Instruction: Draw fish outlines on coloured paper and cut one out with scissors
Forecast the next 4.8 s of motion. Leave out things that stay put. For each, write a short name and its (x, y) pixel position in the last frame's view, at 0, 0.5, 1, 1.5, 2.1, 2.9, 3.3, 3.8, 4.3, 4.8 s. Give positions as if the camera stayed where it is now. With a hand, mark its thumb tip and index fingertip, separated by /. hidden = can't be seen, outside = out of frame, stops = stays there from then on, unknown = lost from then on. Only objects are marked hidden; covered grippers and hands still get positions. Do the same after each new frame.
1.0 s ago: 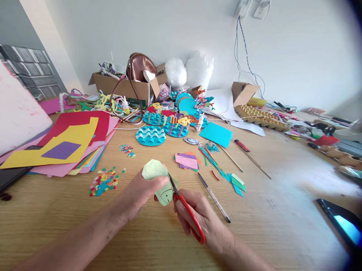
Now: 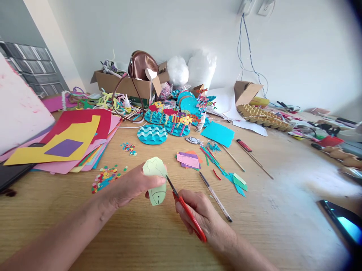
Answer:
light green paper with fish drawing: (155, 180) (153, 181) (162, 168) (164, 149) (191, 168) (169, 157) (166, 159) (168, 164) stops
red-handled scissors: (184, 205) (182, 207) (187, 199) (204, 182) (219, 166) (205, 186) (186, 199) stops
left hand: (166, 180)/(165, 177) (163, 181)/(161, 180) (170, 175)/(168, 178) (168, 159)/(166, 160) (186, 170)/(185, 174) (169, 165)/(169, 165) (166, 166)/(166, 170) (167, 170)/(171, 171) (167, 172)/(167, 175) (168, 173)/(167, 178)
right hand: (173, 199)/(186, 217) (173, 202)/(187, 217) (177, 190)/(186, 211) (193, 178)/(196, 190) (201, 169)/(206, 167) (195, 179)/(199, 196) (174, 195)/(184, 211) (174, 198)/(187, 212) stops

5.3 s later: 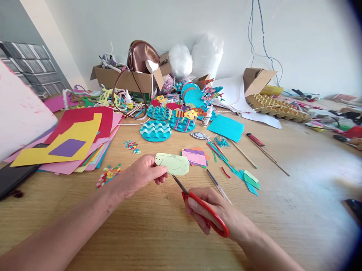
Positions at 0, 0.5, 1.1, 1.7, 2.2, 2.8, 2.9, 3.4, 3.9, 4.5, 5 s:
light green paper with fish drawing: (173, 164) (174, 166) (175, 167) (175, 167) (175, 167) (176, 167) (175, 167) (176, 168) (174, 170) (173, 164) (171, 172)
left hand: (170, 171)/(170, 174) (172, 173)/(171, 176) (172, 174)/(171, 180) (173, 174)/(172, 180) (173, 175)/(172, 180) (172, 171)/(171, 173) (172, 172)/(171, 174) (173, 173)/(172, 175) (172, 170)/(169, 174) (176, 171)/(177, 169) (180, 175)/(176, 174)
right hand: (185, 196)/(192, 217) (182, 196)/(191, 217) (182, 197)/(191, 218) (182, 196)/(192, 217) (181, 197)/(193, 217) (181, 199)/(198, 215) (180, 199)/(197, 216) (181, 199)/(197, 216) (178, 203)/(199, 218) (186, 191)/(192, 212) (188, 189)/(188, 210)

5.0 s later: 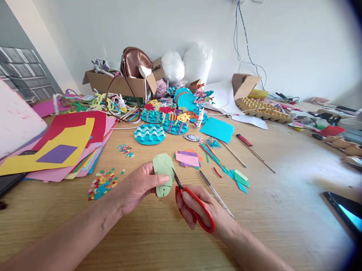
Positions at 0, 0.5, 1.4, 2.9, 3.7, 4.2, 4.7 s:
right hand: (179, 190)/(180, 210) (178, 190)/(178, 211) (178, 190)/(179, 210) (177, 191)/(178, 213) (176, 192)/(184, 214) (175, 192)/(185, 214) (173, 194)/(186, 213)

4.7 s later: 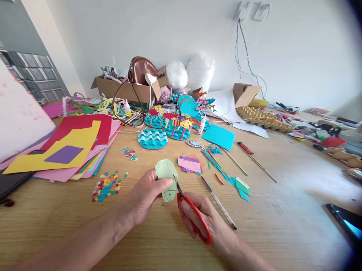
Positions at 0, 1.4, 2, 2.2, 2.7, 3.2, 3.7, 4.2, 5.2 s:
light green paper with fish drawing: (167, 179) (168, 182) (169, 184) (168, 184) (168, 184) (168, 185) (167, 186) (167, 187) (167, 189)
left hand: (178, 179)/(173, 180) (175, 177)/(174, 181) (176, 177)/(175, 183) (175, 177)/(175, 183) (174, 176)/(174, 181) (174, 178)/(172, 184) (174, 177)/(172, 183) (173, 176)/(172, 182) (173, 172)/(168, 180)

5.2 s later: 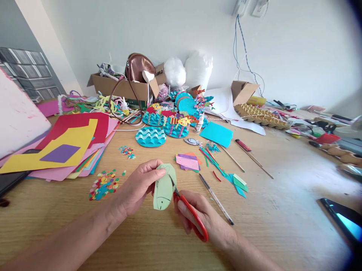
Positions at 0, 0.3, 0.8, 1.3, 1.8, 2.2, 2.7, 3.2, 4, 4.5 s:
light green paper with fish drawing: (165, 187) (172, 188) (176, 191) (180, 190) (181, 190) (181, 190) (182, 190) (182, 190) (181, 193) (179, 195)
red-handled scissors: (186, 206) (190, 210) (189, 214) (188, 215) (189, 215) (189, 215) (190, 216) (190, 216) (193, 217) (194, 216)
left hand: (171, 169)/(165, 178) (173, 172)/(170, 177) (177, 175)/(172, 182) (177, 177)/(173, 184) (177, 178)/(175, 184) (177, 178)/(175, 184) (176, 176)/(171, 186) stops
right hand: (173, 198)/(184, 218) (176, 194)/(185, 220) (178, 193)/(173, 219) (178, 198)/(169, 215) (180, 195)/(171, 217) (179, 196)/(171, 218) (178, 196)/(176, 221) (176, 198)/(176, 221) (178, 197)/(174, 217) (177, 197)/(185, 226)

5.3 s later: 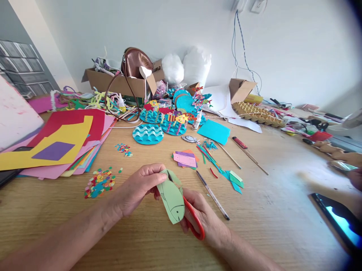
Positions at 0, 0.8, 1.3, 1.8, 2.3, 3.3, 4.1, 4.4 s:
light green paper with fish drawing: (171, 196) (159, 204) (152, 208) (148, 211) (144, 212) (139, 219) (159, 180) (167, 169)
red-handled scissors: (188, 210) (183, 207) (181, 209) (181, 212) (179, 213) (180, 216) (188, 198) (193, 193)
left hand: (170, 175)/(166, 186) (164, 181)/(154, 187) (160, 187)/(148, 190) (158, 189)/(146, 192) (155, 191)/(143, 192) (153, 198)/(141, 198) (150, 187)/(162, 187) (177, 195)/(177, 179)
right hand: (169, 196)/(168, 215) (171, 200)/(184, 221) (168, 204)/(184, 223) (166, 207)/(183, 224) (165, 209)/(183, 226) (165, 214)/(184, 229) (179, 188)/(184, 209) (186, 179)/(183, 201)

